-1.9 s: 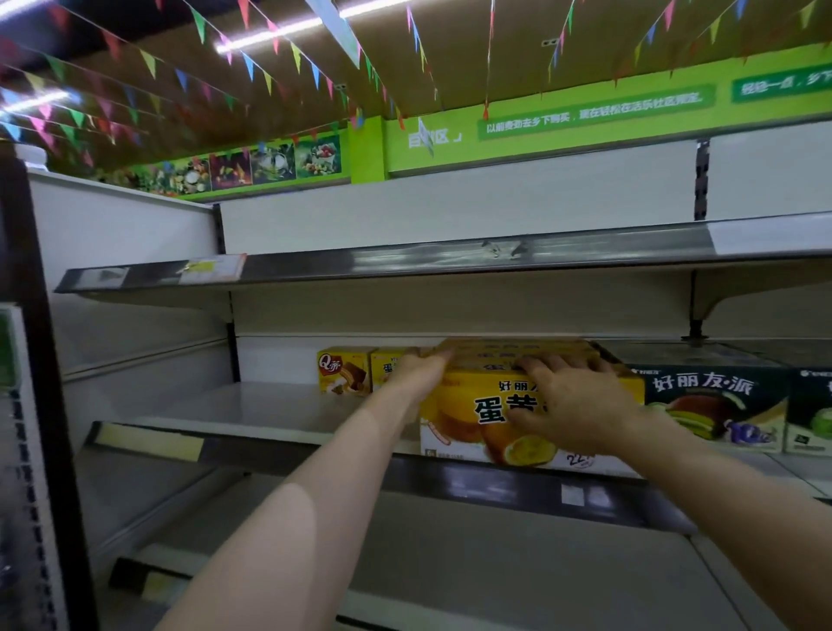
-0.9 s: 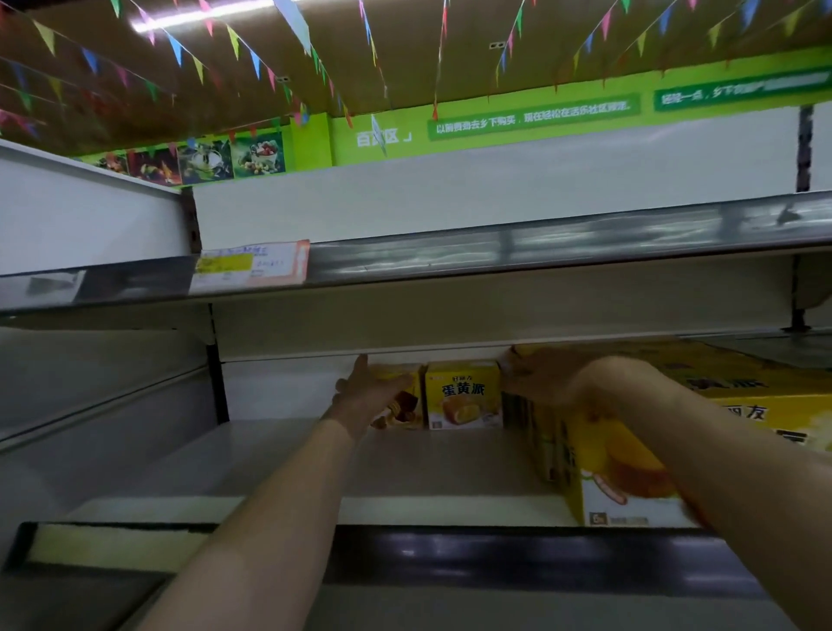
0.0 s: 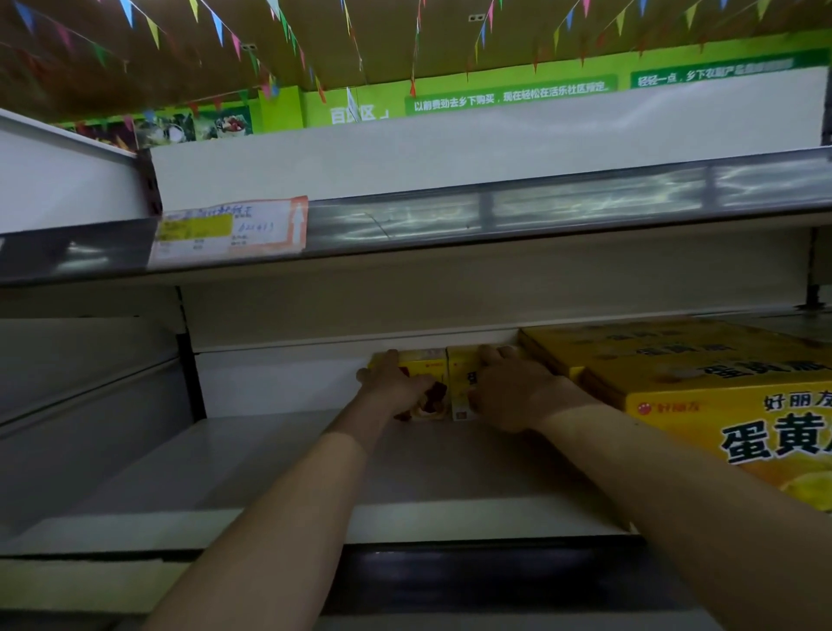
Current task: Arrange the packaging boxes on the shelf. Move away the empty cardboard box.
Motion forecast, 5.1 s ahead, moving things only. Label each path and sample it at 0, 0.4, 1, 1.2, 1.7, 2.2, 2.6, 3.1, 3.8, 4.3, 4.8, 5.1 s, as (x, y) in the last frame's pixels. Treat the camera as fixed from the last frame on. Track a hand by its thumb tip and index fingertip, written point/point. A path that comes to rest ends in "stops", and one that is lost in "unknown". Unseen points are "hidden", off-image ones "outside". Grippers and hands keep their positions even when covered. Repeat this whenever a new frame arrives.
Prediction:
small yellow egg-yolk pie box: (476, 384) (488, 380) (505, 384) (491, 384) (502, 390) (504, 396) (504, 396) (504, 396) hidden hidden hidden hidden
left hand: (431, 373)/(394, 349) (454, 393)/(454, 354) (470, 409)/(464, 366) (460, 408)/(466, 380) (533, 443)/(509, 423) (447, 516)/(451, 472) (346, 534)/(338, 474) outside unknown
right hand: (476, 392)/(478, 371) (479, 404)/(474, 380) (541, 395)/(548, 369) (551, 399)/(538, 385) (563, 414)/(556, 415) (503, 535)/(482, 516) (417, 550)/(417, 545) outside unknown

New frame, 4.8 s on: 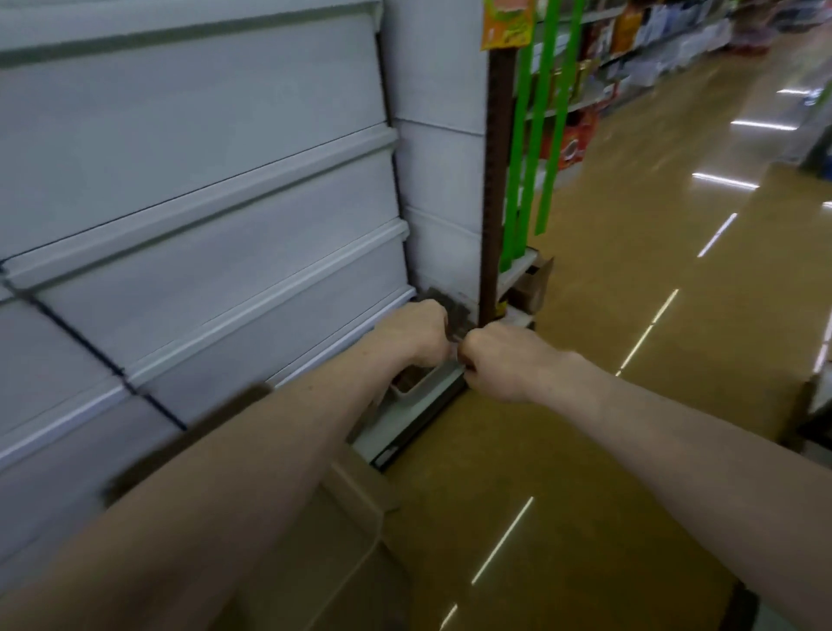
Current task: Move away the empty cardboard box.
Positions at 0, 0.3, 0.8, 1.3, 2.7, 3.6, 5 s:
large empty cardboard milk box: (318, 546) (318, 546) (318, 546) (318, 546) outside (465, 612) (743, 225)
left hand: (445, 345)/(442, 342) (319, 420)/(321, 401) (129, 578)/(153, 551) outside outside (447, 575)/(439, 571) (726, 219)/(721, 218)
right hand: (467, 361)/(475, 369) (337, 447)/(339, 448) outside outside outside outside/(488, 602) (763, 218)/(751, 217)

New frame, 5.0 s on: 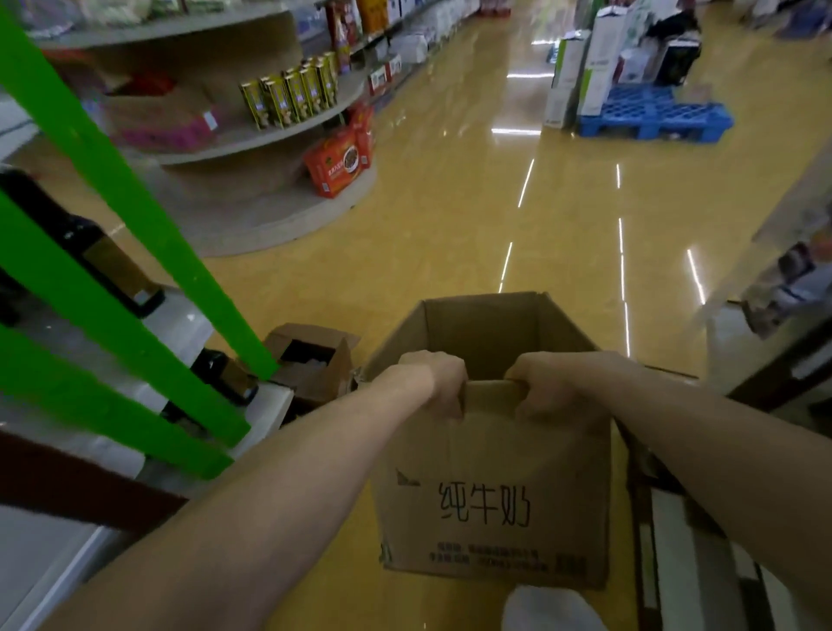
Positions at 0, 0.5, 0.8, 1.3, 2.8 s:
large empty cardboard milk box: (491, 423) (467, 254) (416, 224) (361, 223) (333, 250)
left hand: (465, 410)/(459, 404) (449, 249)/(444, 248) (400, 220)/(397, 221) (360, 226)/(359, 230) (362, 269)/(361, 271)
right hand: (514, 418)/(500, 396) (478, 237)/(466, 238) (424, 207)/(416, 210) (376, 214)/(374, 218) (370, 258)/(369, 260)

